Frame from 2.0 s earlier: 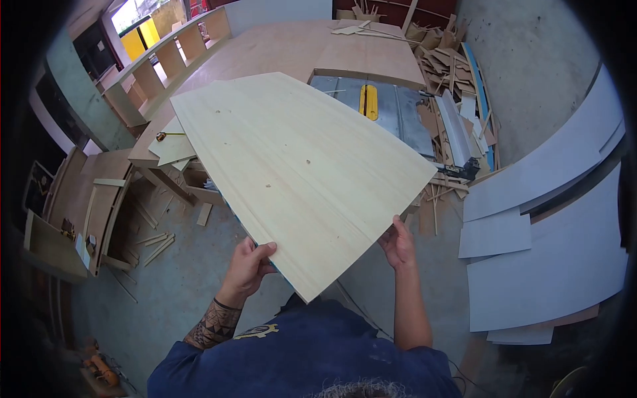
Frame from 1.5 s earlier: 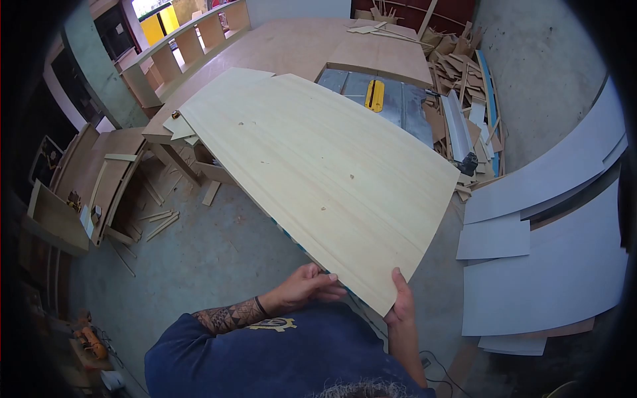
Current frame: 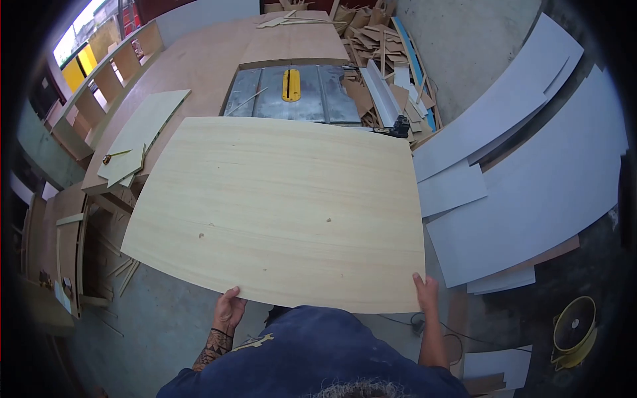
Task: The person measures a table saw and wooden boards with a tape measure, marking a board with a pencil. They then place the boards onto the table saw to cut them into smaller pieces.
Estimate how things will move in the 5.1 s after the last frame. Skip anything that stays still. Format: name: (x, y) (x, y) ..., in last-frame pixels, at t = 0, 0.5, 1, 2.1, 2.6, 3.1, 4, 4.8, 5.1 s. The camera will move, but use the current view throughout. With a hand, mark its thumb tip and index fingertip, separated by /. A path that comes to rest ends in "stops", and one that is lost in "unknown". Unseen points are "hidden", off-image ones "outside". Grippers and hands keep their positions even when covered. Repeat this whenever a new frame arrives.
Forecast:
large pale plywood board: (284, 209) (282, 192) (288, 182) (285, 176) (283, 173) (282, 165) (280, 153) (275, 143) (265, 138)
left hand: (237, 289)/(238, 276) (229, 269)/(229, 259) (251, 257)/(262, 252) (171, 246)/(186, 239) (171, 241)/(187, 234) (172, 231)/(186, 226) (174, 216)/(189, 213) (177, 203)/(191, 200) (179, 198)/(192, 194)
right hand: (415, 275)/(414, 278) (402, 245)/(402, 250) (420, 247)/(437, 252) (376, 246)/(366, 248) (376, 243)/(367, 245) (374, 233)/(365, 236) (374, 218)/(365, 222) (371, 202)/(363, 207) (371, 194)/(364, 199)

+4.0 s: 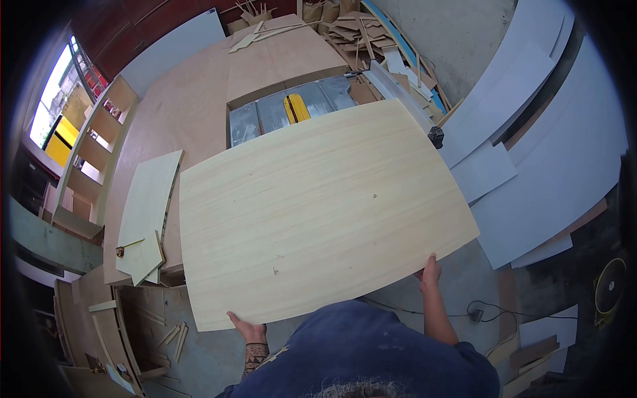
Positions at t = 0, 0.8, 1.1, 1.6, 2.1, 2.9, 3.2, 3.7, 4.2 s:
large pale plywood board: (320, 212) (310, 201) (295, 197) (301, 186) (309, 173) (310, 152) (306, 153) (304, 147) (300, 135)
left hand: (226, 312)/(239, 299) (223, 296)/(235, 285) (222, 289)/(233, 277) (220, 275)/(231, 266) (215, 263)/(228, 252) (235, 255)/(210, 265) (277, 261)/(258, 237) (273, 247)/(261, 227) (266, 223)/(256, 204)
right hand: (434, 253)/(425, 256) (429, 237)/(420, 241) (426, 228)/(418, 232) (421, 218)/(412, 222) (413, 206)/(403, 210) (409, 201)/(430, 201) (377, 193)/(387, 177) (374, 180)/(383, 166) (368, 160)/(373, 146)

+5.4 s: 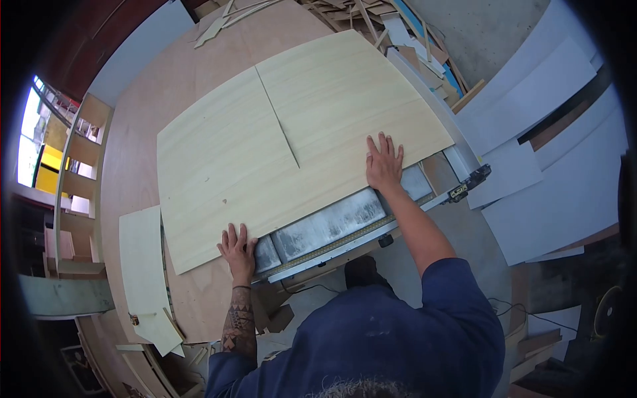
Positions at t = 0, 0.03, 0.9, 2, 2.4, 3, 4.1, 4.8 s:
large pale plywood board: (294, 144) (292, 143) (214, 135) (202, 135) (187, 161) (181, 186) (172, 181) (172, 181)
smaller pale plywood panel: hidden hidden (324, 75) (300, 53) stops
left hand: (254, 241)/(243, 226) (253, 238)/(242, 224) (226, 182)/(216, 170) (193, 162)/(196, 170) (149, 208)/(153, 210) (141, 237)/(143, 239) (172, 319)/(166, 318) (174, 303)/(161, 309)

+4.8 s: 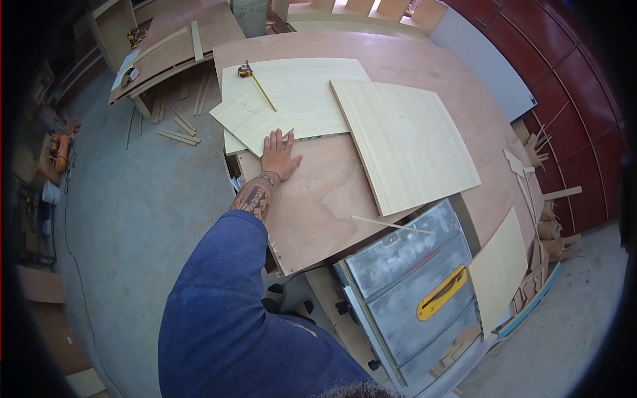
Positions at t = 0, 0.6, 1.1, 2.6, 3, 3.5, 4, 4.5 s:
smaller pale plywood panel: (500, 269) (500, 269) (500, 269) (500, 269) (497, 273) (511, 263) (471, 274) (413, 240)
tape measure with yellow blade: (245, 71) (245, 71) (247, 69) (307, 231) (307, 234) (305, 237) stops
left hand: (299, 155)/(288, 131) (292, 140)/(283, 115) (240, 78)/(255, 69) (309, 236)/(308, 214) (311, 240)/(308, 219) (315, 239)/(311, 214) (465, 291)/(460, 292) (375, 204)/(378, 208)
right hand: (370, 350)/(369, 346) (321, 332)/(324, 329) (288, 345)/(286, 349) (473, 317)/(469, 318) (483, 314)/(478, 314) (510, 301)/(509, 299) (447, 324)/(448, 317) (453, 326)/(448, 309)

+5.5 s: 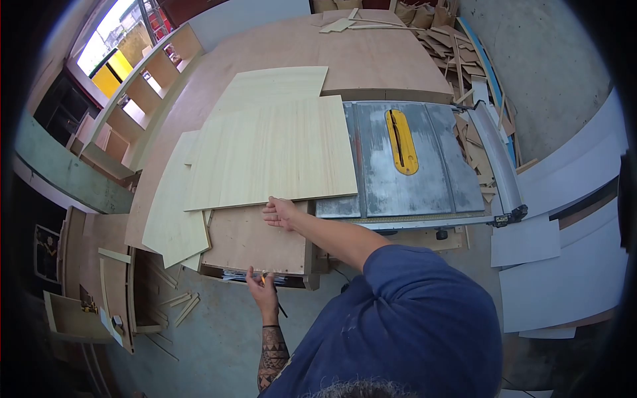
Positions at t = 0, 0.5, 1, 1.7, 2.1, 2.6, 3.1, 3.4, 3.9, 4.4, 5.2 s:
tape measure with yellow blade: (263, 281) (338, 240) (323, 176) (320, 165) (326, 156) (337, 152) (349, 157) (354, 160) (358, 161) (363, 159) (364, 160)
black pencil: (282, 309) hidden hidden hidden hidden hidden (323, 152) (326, 156) (328, 158) (330, 158) (333, 158)
left hand: (270, 273)/(253, 264) (342, 241)/(338, 224) (314, 181)/(314, 181) (322, 166)/(320, 168) (329, 157)/(326, 160) (339, 153)/(337, 155) (353, 157)/(346, 159) (358, 161)/(350, 162) (362, 162)/(354, 162) (366, 161)/(358, 161) (368, 163)/(360, 162)
right hand: (270, 199)/(269, 206) (378, 216)/(376, 219) (494, 164)/(491, 167) (461, 249)/(458, 254) (475, 220)/(466, 213) (459, 224)/(451, 223) (444, 233)/(439, 235) stops

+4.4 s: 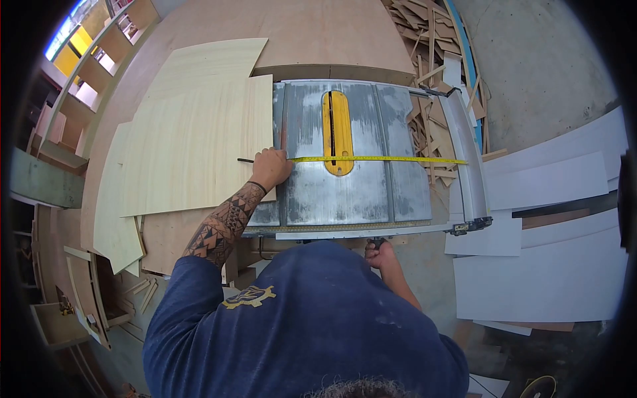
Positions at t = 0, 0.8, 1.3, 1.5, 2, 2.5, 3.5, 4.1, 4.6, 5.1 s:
tape measure with yellow blade: (284, 159) (286, 160) (286, 159) (286, 160) (287, 159) (287, 159) (285, 159) (283, 163) (277, 221) (177, 242)
left hand: (288, 162)/(280, 160) (291, 163)/(283, 160) (291, 162)/(284, 160) (292, 162)/(284, 160) (292, 162)/(284, 160) (292, 162)/(284, 160) (292, 163)/(283, 160) (288, 168)/(285, 165) (288, 223)/(284, 220) (181, 236)/(177, 236)
right hand: (378, 237)/(372, 239) (380, 237)/(371, 239) (375, 237)/(370, 240) (376, 236)/(370, 239) (378, 238)/(371, 237) (377, 234)/(368, 236) (409, 224)/(401, 219) (412, 225)/(402, 219) (399, 203)/(387, 200) (370, 243)/(371, 242)

